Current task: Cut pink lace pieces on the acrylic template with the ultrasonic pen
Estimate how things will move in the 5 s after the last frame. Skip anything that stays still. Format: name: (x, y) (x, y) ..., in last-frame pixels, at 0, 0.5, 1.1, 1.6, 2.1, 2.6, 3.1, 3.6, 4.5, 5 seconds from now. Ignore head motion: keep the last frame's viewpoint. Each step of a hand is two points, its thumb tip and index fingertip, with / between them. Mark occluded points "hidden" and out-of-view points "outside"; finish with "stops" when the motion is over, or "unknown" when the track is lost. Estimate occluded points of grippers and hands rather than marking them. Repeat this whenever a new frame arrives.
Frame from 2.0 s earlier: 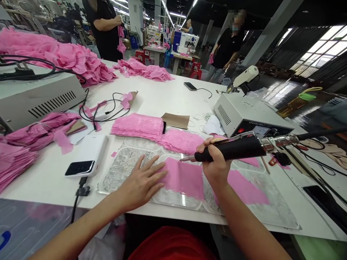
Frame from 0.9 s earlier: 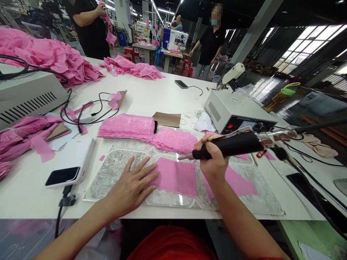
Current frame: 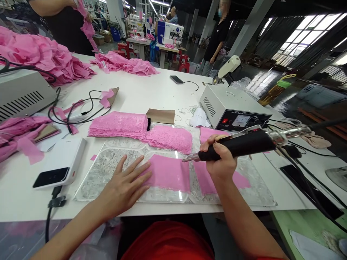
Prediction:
black ultrasonic pen: (243, 144) (254, 153) (254, 152) (261, 160) (257, 159) (268, 157) (265, 147) (261, 147) (270, 147) (314, 155)
left hand: (144, 184)/(154, 174) (180, 211)/(188, 196) (180, 212)/(189, 197) (179, 212)/(189, 198) (179, 212)/(189, 198) (182, 212)/(191, 199) (207, 205)/(208, 189) (207, 206)/(208, 189) (206, 206)/(209, 188) (208, 201)/(212, 187)
right hand: (214, 145)/(216, 143) (225, 153)/(227, 150) (223, 152)/(225, 150) (231, 161)/(231, 157) (227, 161)/(228, 156) (236, 157)/(236, 153) (235, 146)/(237, 143) (232, 147)/(234, 144) (239, 145)/(242, 141) (274, 149)/(277, 147)

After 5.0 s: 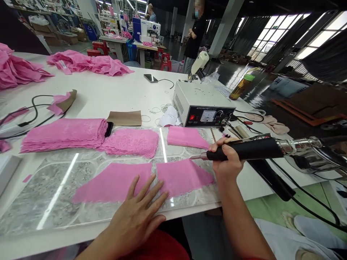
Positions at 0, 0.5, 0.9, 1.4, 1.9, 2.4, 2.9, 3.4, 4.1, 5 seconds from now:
black ultrasonic pen: (254, 149) (250, 149) (252, 150) (297, 174) (300, 176) (298, 174) (287, 169) (281, 166) (269, 161) (284, 169)
left hand: (164, 211)/(170, 194) (164, 211)/(170, 194) (162, 212)/(168, 194) (168, 217)/(172, 194) stops
right hand: (223, 147)/(226, 144) (220, 147)/(223, 145) (222, 148)/(225, 146) (258, 166)/(260, 162) (259, 167)/(261, 164) (258, 167)/(260, 164) (248, 162)/(249, 159) (242, 160)/(245, 158) (233, 156)/(237, 154) (247, 163)/(250, 160)

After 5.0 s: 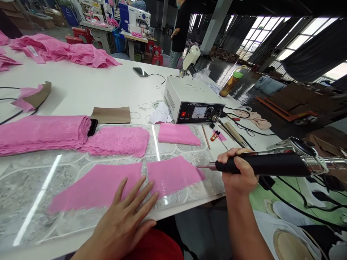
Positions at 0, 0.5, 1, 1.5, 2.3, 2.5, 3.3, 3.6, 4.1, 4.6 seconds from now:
black ultrasonic pen: (269, 164) (269, 163) (265, 162) (240, 156) (229, 150) (228, 150) (215, 152) (206, 157) (200, 157) (199, 156)
left hand: (158, 220)/(161, 196) (158, 220)/(162, 195) (158, 220)/(161, 196) (157, 222)/(160, 197) (157, 222)/(159, 197) (157, 223)/(158, 198) (156, 226)/(158, 199) stops
right hand: (235, 159)/(238, 156) (234, 158)/(236, 154) (230, 158)/(234, 156) (208, 152)/(212, 149) (199, 149)/(203, 147) (199, 149)/(203, 146) (189, 151)/(193, 149) (179, 157)/(182, 153) (172, 159)/(175, 154) (170, 157)/(173, 153)

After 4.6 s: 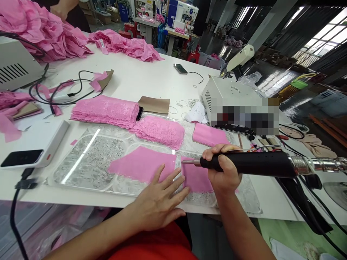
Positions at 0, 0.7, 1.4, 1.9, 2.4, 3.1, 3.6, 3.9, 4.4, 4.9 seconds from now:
black ultrasonic pen: (257, 163) (264, 168) (298, 188) (310, 206) (258, 187) stops
layered pink lace panel: (145, 164) (145, 164) (145, 164) (145, 164) (145, 164) (148, 173) (144, 168) (123, 111) (105, 113) hidden
layered pink lace panel: (199, 178) (199, 178) (199, 178) (198, 166) (187, 162) (152, 166) (149, 163) (129, 109) (111, 111) hidden
left hand: (186, 213)/(190, 190) (184, 211)/(191, 192) (197, 226)/(197, 215) (230, 191)/(229, 191) (177, 151)/(181, 150) (113, 171)/(118, 167) (112, 163)/(114, 166) (98, 96)/(99, 90) (83, 112)/(87, 112) (144, 130)/(146, 124)
right hand: (219, 155)/(223, 153) (227, 166)/(230, 161) (285, 176)/(289, 173) (298, 191)/(300, 188) unknown

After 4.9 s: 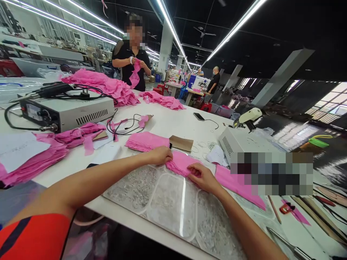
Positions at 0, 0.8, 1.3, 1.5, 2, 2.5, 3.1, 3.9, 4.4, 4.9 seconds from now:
sheer pink lace piece: (180, 162) (169, 184) (169, 193) stops
left hand: (175, 162)/(176, 157) (144, 182)/(144, 187) (173, 162)/(173, 159) (173, 162)/(174, 157) (173, 163)/(174, 158) (173, 162)/(174, 158) (172, 163)/(173, 159) (174, 159)/(173, 156) (175, 158)/(175, 154) (176, 161)/(174, 157)
right hand: (189, 175)/(187, 170) (185, 202)/(175, 200) (185, 169)/(182, 167) (186, 170)/(182, 168) (186, 171)/(182, 168) (187, 171)/(182, 168) (187, 171)/(182, 168) (186, 166)/(182, 164) (176, 160)/(174, 162) (181, 158)/(181, 162)

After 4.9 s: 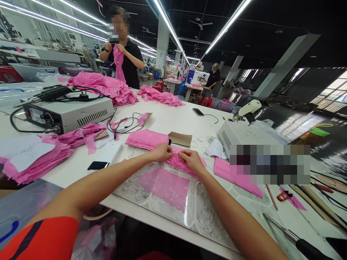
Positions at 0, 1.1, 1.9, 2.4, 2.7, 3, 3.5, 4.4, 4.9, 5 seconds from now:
sheer pink lace piece: (181, 159) (233, 212) (230, 211) (230, 211) (230, 211) (230, 211) hidden hidden hidden hidden
plain pink fabric piece: hidden hidden (239, 171) (234, 170) (230, 167) (241, 179) (236, 212) (235, 213) (233, 209) (232, 208)
left hand: (175, 156)/(173, 152) (208, 215)/(211, 215) (227, 170)/(225, 164) (226, 167)/(224, 163) (230, 165)/(227, 161) (226, 181)/(223, 183) (217, 215)/(219, 220) (218, 215)/(217, 219) stops
right hand: (179, 153)/(180, 157) (265, 234)/(267, 240) (253, 185)/(249, 184) (247, 178)/(242, 176) (239, 175)/(236, 172) (249, 198)/(245, 199) (252, 232)/(243, 228) (252, 234)/(242, 230) (233, 222)/(227, 222) (233, 221)/(227, 223)

